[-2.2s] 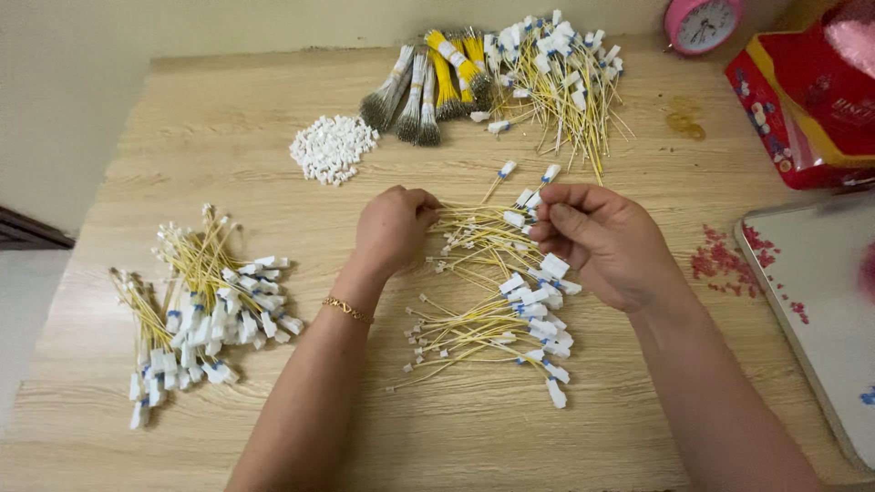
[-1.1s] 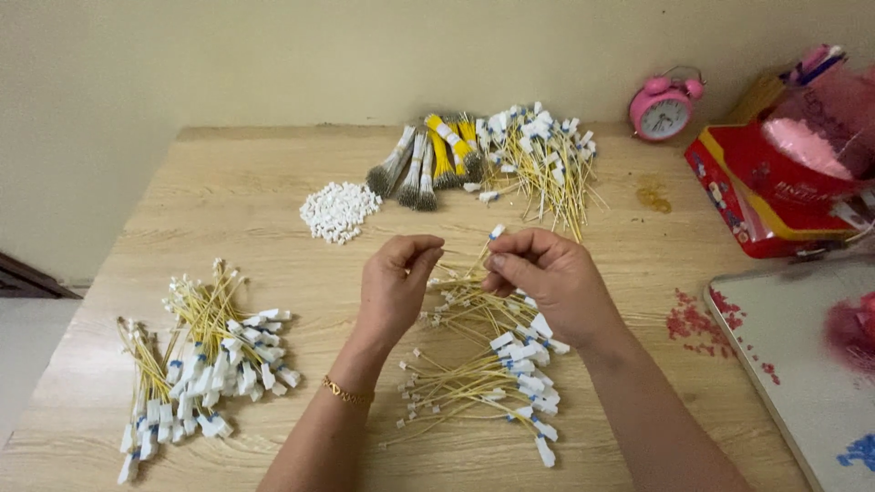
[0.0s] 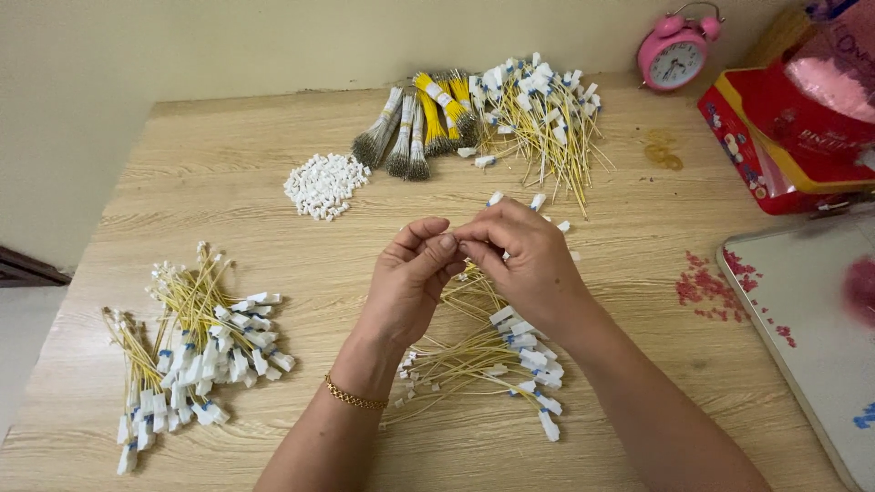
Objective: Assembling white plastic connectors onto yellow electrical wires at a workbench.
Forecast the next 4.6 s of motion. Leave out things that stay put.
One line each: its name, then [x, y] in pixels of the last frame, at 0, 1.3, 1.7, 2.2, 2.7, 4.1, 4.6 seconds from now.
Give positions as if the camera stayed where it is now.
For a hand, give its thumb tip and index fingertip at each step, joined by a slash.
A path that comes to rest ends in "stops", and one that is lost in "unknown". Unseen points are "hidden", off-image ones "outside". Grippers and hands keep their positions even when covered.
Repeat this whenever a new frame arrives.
right hand: [467, 242]/[455, 243] [470, 246]/[462, 237] [476, 241]/[464, 232] [470, 243]/[465, 244] [481, 234]/[472, 231] [475, 245]/[466, 237] [468, 244]/[464, 241]

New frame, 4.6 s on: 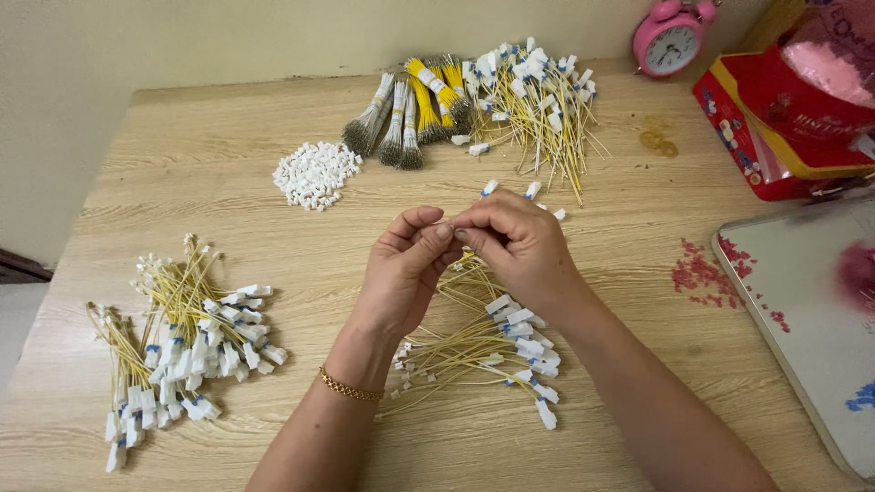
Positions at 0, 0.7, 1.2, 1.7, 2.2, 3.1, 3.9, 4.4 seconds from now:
yellow wire with white connectors: [459, 235] [464, 240] [448, 276] hidden hidden hidden hidden hidden
left hand: [440, 230]/[434, 215] [451, 236]/[443, 218] [398, 310]/[399, 304] [395, 326]/[396, 307] [412, 229]/[410, 216] [434, 223]/[434, 202] [424, 220]/[438, 230] [433, 224]/[429, 212]
right hand: [458, 231]/[453, 228] [468, 242]/[468, 234] [573, 228]/[561, 209] [697, 238]/[702, 250] [670, 216]/[674, 215] [474, 219]/[470, 189] [455, 234]/[449, 230] [451, 236]/[444, 240]

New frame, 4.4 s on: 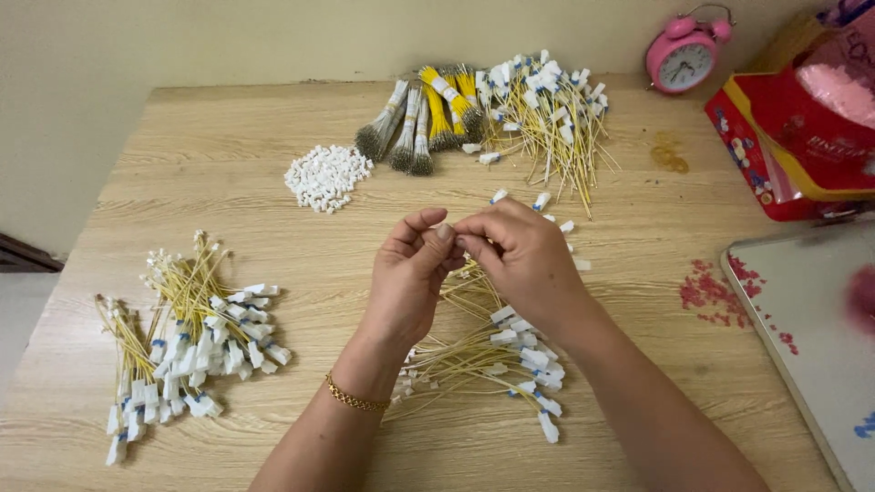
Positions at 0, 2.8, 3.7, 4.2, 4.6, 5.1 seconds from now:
yellow wire with white connectors: hidden hidden [485, 240] [464, 248] [473, 257] [473, 263]
right hand: [463, 240]/[456, 243] [722, 242]/[724, 230] [701, 226]/[701, 212] [473, 261]/[467, 250] [476, 247]/[471, 248] [473, 260]/[467, 259]

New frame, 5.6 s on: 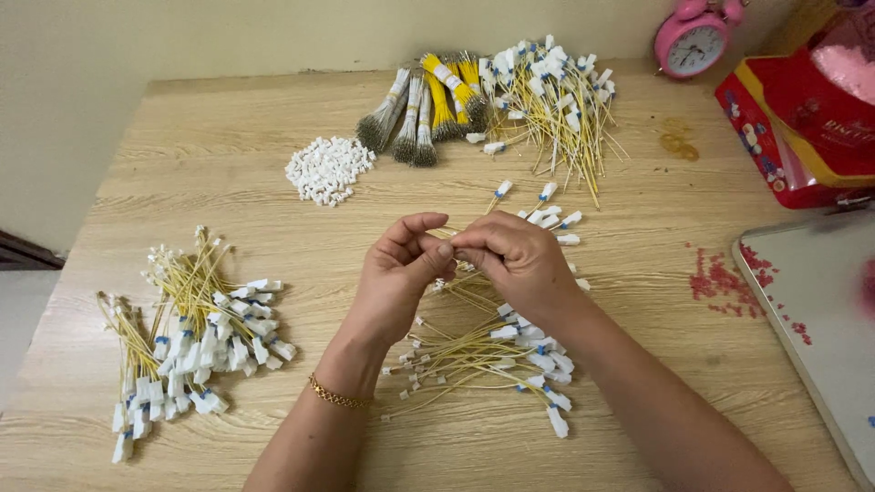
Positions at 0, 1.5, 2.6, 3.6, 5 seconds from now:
yellow wire with white connectors: hidden hidden [470, 234] [455, 235] [455, 249]
left hand: [448, 247]/[440, 218] [419, 268]/[420, 255] [432, 222]/[427, 214] [440, 230]/[431, 210] [439, 238]/[431, 215]
right hand: [462, 250]/[455, 249] [695, 231]/[696, 238] [490, 223]/[486, 203] [457, 229]/[452, 229] [459, 245]/[455, 243]

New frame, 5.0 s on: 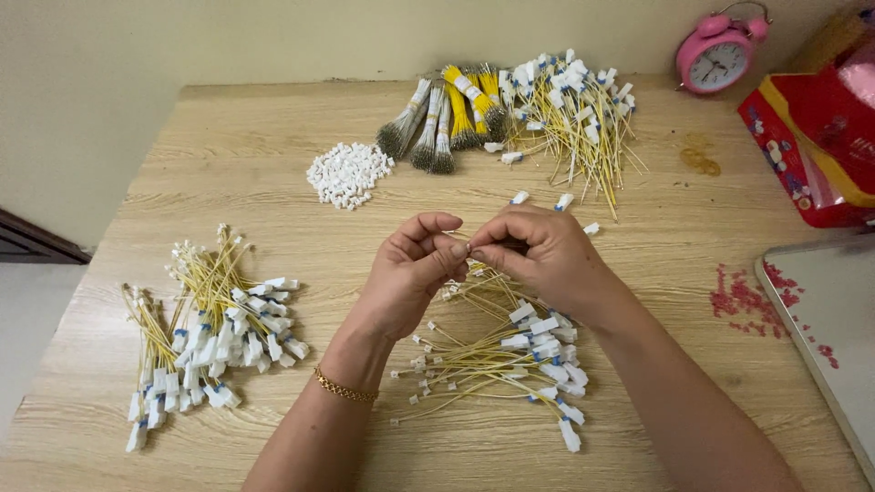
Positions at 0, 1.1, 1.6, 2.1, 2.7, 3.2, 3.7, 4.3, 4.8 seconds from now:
yellow wire with white connectors: [477, 257] [480, 261] [482, 262] [482, 262] [483, 264] [486, 275] hidden hidden hidden
left hand: [461, 245]/[454, 222] [464, 247]/[460, 229] [465, 251]/[460, 227] [465, 251]/[459, 228] [469, 255]/[459, 217] [465, 278]/[462, 244] [421, 325]/[424, 313] [451, 246]/[448, 238] [445, 226]/[443, 223]
right hand: [482, 252]/[478, 250] [487, 259]/[482, 258] [492, 264]/[487, 259] [492, 261]/[482, 258] [493, 262]/[483, 254] [502, 280]/[494, 273] [741, 258]/[753, 263] [729, 254]/[736, 258] [755, 266]/[747, 271]

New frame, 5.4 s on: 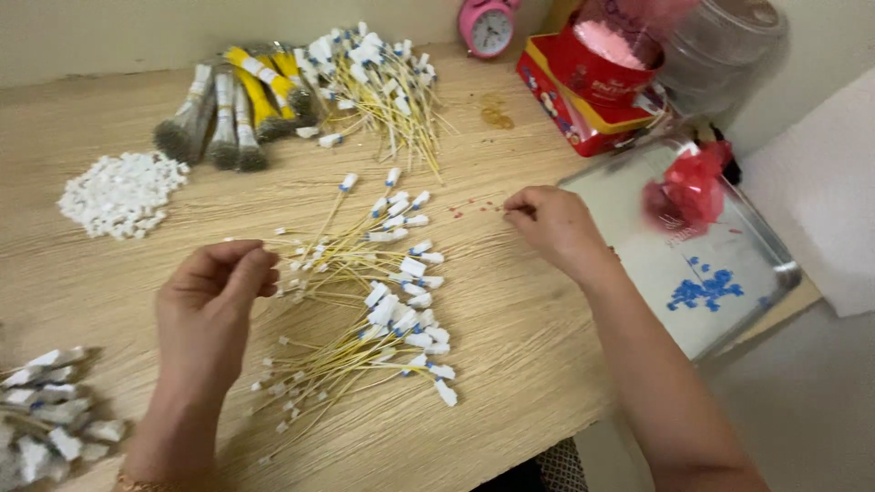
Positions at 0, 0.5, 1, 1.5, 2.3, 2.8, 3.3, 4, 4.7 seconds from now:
yellow wire with white connectors: [323, 260] [327, 261] [322, 266] [308, 278] [321, 288] [323, 292] [314, 299] hidden hidden
yellow wire with white connectors: [328, 219] [328, 219] [328, 219] [328, 219] [328, 219] [328, 219] [328, 219] [328, 219] [315, 237]
tiny red plastic clip: hidden hidden [361, 217] [289, 261] [306, 282] [312, 287] hidden hidden hidden
left hand: [260, 262]/[259, 253] [273, 261]/[267, 258] [272, 268]/[268, 260] [284, 271]/[272, 253] [305, 284]/[292, 260] [304, 289]/[291, 258] [294, 305]/[285, 268] [276, 299]/[270, 286] [251, 248]/[244, 227]
right hand: [512, 219]/[509, 214] [462, 217]/[467, 217] [377, 229]/[370, 220] [309, 267]/[292, 265] [313, 283]/[304, 283] [327, 294]/[321, 287] [330, 288]/[317, 285] [457, 221]/[458, 216] [464, 223]/[462, 215]

